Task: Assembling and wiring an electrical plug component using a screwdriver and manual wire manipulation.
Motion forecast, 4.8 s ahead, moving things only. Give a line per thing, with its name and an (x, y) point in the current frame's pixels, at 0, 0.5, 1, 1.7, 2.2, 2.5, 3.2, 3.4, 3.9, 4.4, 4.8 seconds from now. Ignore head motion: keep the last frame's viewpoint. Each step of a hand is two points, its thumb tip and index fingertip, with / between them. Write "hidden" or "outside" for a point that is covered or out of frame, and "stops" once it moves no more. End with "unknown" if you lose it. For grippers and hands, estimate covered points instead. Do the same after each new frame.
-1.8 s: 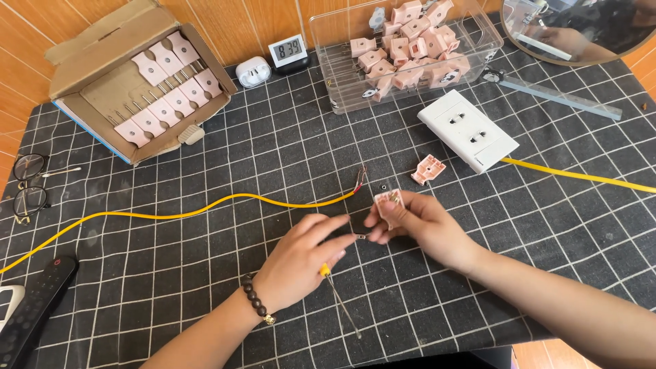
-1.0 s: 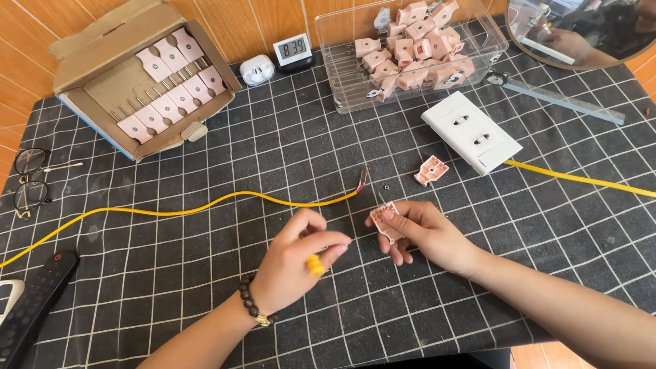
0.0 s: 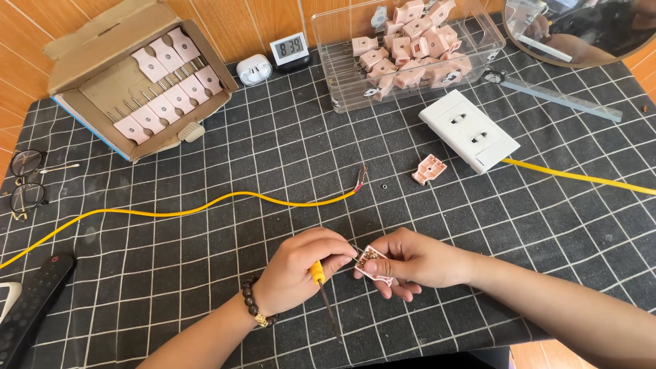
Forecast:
yellow and blue screwdriver: (322, 287) (328, 204) (327, 210) (332, 226) (333, 228) (333, 227) (334, 218) (329, 216) (313, 211) stops
pink plug body with prongs: (375, 265) (394, 204) (400, 196) (396, 200) (393, 201) (393, 202) (408, 185) (449, 148) (435, 158) (410, 199) (386, 259)
pink plug cover half: (428, 169) (428, 169) (428, 169) (428, 169) (428, 169) (428, 169) (428, 169) (428, 169) (418, 166) (383, 219) (355, 272)
left hand: (348, 259)/(355, 254) (320, 221)/(314, 203) (319, 227)/(313, 215) (321, 236)/(323, 227) (321, 242)/(323, 222) (324, 246)/(324, 215) (329, 228)/(327, 214) (321, 226)/(324, 214) (309, 218)/(311, 207) (349, 258)/(346, 225) (351, 296)/(357, 229)
right hand: (366, 268)/(358, 282) (388, 198)/(377, 213) (394, 194)/(387, 211) (389, 204)/(387, 223) (387, 209)/(390, 227) (387, 211)/(389, 230) (402, 192)/(400, 213) (440, 151)/(434, 164) (429, 158)/(422, 165) (401, 208)/(378, 216) (385, 265)/(361, 275)

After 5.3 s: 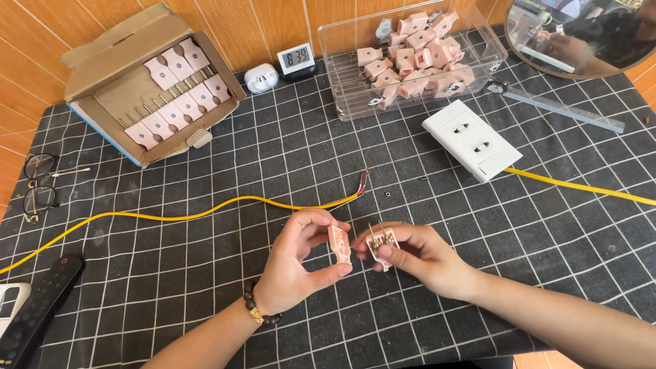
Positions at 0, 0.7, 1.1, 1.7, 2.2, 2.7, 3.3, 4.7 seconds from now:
pink plug body with prongs: (382, 247) (368, 252) (366, 251) (368, 260) (417, 187) (374, 246) (400, 208) (376, 226)
pink plug cover half: (339, 245) (355, 254) (357, 254) (364, 256) (412, 187) (376, 247) (398, 209) (374, 227)
left hand: (349, 270)/(330, 226) (365, 275)/(357, 250) (369, 275)/(364, 250) (356, 273)/(357, 244) (345, 258)/(343, 225) (343, 253)/(344, 224) (361, 278)/(371, 250) (354, 258)/(355, 257)
right hand: (378, 251)/(356, 249) (373, 256)/(348, 239) (366, 266)/(345, 248) (364, 282)/(351, 262) (411, 198)/(417, 161) (376, 261)/(358, 225) (396, 204)/(381, 207) (369, 242)/(367, 224)

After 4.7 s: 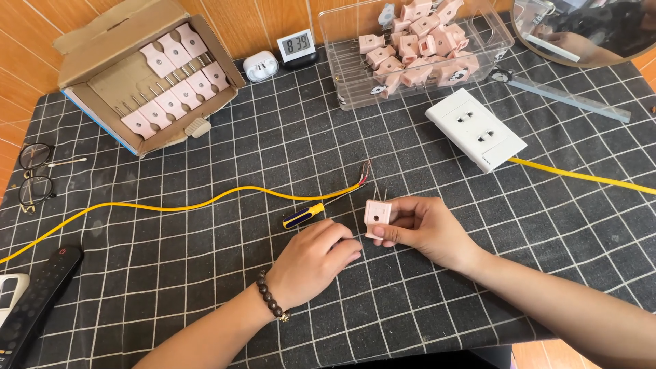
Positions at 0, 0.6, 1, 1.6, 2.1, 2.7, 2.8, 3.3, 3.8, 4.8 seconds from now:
yellow and blue screwdriver: (322, 207) (322, 207) (322, 207) (322, 207) (322, 207) (322, 207) (322, 207) (323, 204) (324, 202) (341, 226)
pink plug body with prongs: (378, 217) (367, 241) (362, 244) (335, 224) (342, 230) (364, 255) (364, 254) (375, 234) (411, 174) (402, 186)
pink plug cover half: (376, 218) (364, 242) (359, 245) (333, 226) (338, 232) (359, 256) (360, 255) (374, 236) (410, 176) (399, 188)
left hand: (356, 250)/(357, 249) (360, 252)/(355, 245) (357, 252)/(357, 215) (333, 230)/(325, 193) (340, 236)/(330, 198) (360, 264)/(357, 221) (359, 264)/(357, 221) (342, 237)/(343, 209) (306, 204)/(315, 189) (334, 240)/(335, 222)
right hand: (371, 234)/(369, 215) (366, 266)/(359, 250) (364, 270)/(358, 248) (359, 284)/(342, 245) (368, 249)/(368, 245) (369, 245)/(363, 249) (370, 249)/(360, 248) (380, 248)/(375, 231) (402, 188)/(402, 173) (397, 205)/(405, 191)

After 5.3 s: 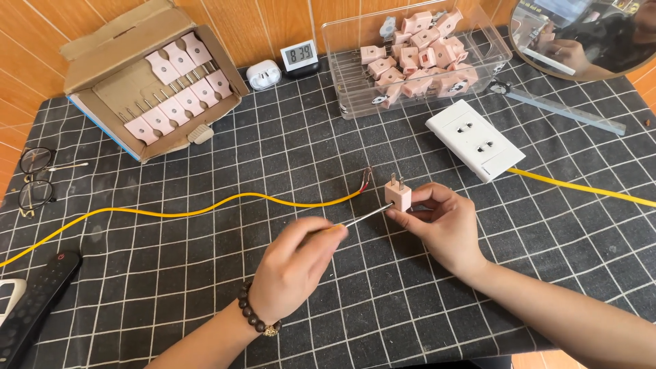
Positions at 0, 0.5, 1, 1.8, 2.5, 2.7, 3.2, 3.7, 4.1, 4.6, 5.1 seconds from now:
yellow and blue screwdriver: (341, 227) (338, 225) (338, 228) (336, 227) (338, 228) (338, 229) (341, 224) (346, 233) (353, 241) (344, 224) (339, 223)
pink plug body with prongs: (400, 196) (400, 197) (401, 198) (398, 198) (397, 200) (397, 199) (410, 184) (406, 191) (413, 195) (404, 199) (398, 217)
pink plug cover half: (395, 198) (395, 199) (396, 200) (393, 200) (393, 202) (393, 201) (409, 186) (403, 193) (408, 199) (399, 201) (395, 218)
left hand: (336, 243)/(342, 230) (328, 235)/(331, 220) (320, 236)/(328, 215) (331, 235)/(335, 228) (333, 243)/(333, 220) (331, 240)/(332, 223) (336, 244)/(337, 218) (325, 238)/(344, 233) (333, 234)/(364, 254) (334, 233)/(344, 219) (344, 236)/(346, 217)
right hand: (393, 215)/(403, 202) (392, 216)/(403, 204) (394, 217)/(405, 204) (392, 218)/(402, 206) (390, 216)/(399, 207) (391, 215)/(398, 209) (406, 201)/(405, 184) (402, 215)/(412, 198) (404, 215)/(423, 202) (395, 215)/(405, 207) (382, 233)/(390, 214)

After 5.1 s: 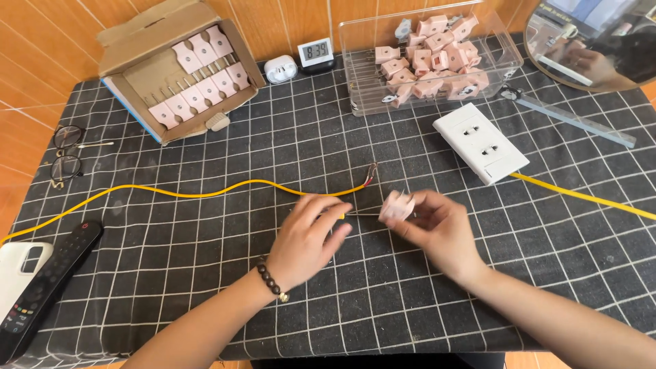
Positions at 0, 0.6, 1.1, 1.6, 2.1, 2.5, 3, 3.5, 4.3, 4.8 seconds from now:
yellow and blue screwdriver: (343, 214) (343, 216) (343, 216) (343, 216) (343, 216) (343, 216) (343, 216) (343, 203) (342, 180) (354, 220)
pink plug body with prongs: (397, 208) (221, 84) (177, 77) (168, 65) stops
pink plug cover half: (394, 209) (221, 84) (177, 77) (168, 65) stops
pink two-prong plug: (386, 54) (386, 54) (386, 54) (386, 54) (386, 54) (395, 77) (409, 116) (430, 172) (438, 171) (412, 182)
left hand: (346, 225)/(350, 208) (227, 95)/(216, 88) (168, 85)/(167, 71) (178, 94)/(155, 60) (377, 67)/(385, 71) (384, 60)/(399, 49) (376, 41)/(368, 41) (412, 215)/(430, 201) (344, 186)/(333, 168) (342, 226)/(348, 210)
right hand: (382, 225)/(392, 208) (383, 242)/(381, 232) (382, 239)/(383, 237) (381, 237)/(382, 235) (384, 239)/(383, 237) (385, 240)/(382, 238) (385, 239)/(383, 239) (443, 190)/(401, 184) (457, 165)/(412, 164) (428, 185)/(392, 180)

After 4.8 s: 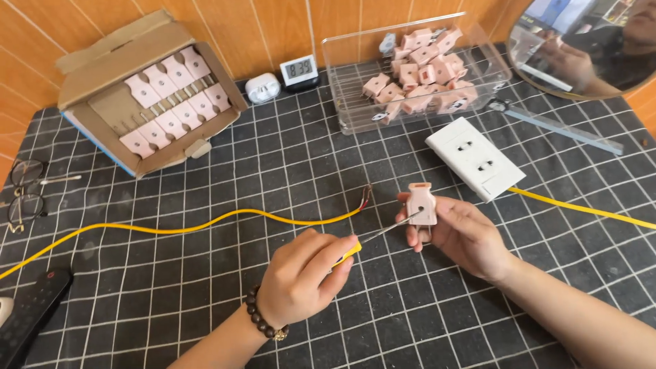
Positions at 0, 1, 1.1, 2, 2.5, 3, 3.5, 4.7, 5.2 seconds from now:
yellow and blue screwdriver: (359, 246) (357, 237) (353, 236) (344, 244) (346, 227) (353, 232) (352, 244) (345, 227) (343, 226)
pink two-prong plug: (421, 205) (425, 207) (423, 210) (415, 225) (414, 208) (428, 197) (426, 205) (419, 209) (417, 211)
left hand: (347, 257)/(354, 241) (345, 251)/(359, 241) (341, 246)/(358, 254) (339, 239)/(345, 262) (339, 236)/(350, 234) (346, 242)/(352, 227) (346, 255)/(345, 235) (339, 238)/(351, 220) (321, 217)/(337, 221)
right hand: (438, 207)/(397, 199) (432, 226)/(413, 190) (425, 231)/(411, 199) (412, 244)/(404, 202) (412, 219)/(402, 193) (446, 196)/(406, 183) (443, 205)/(402, 198) (411, 229)/(408, 190) (413, 224)/(404, 191)

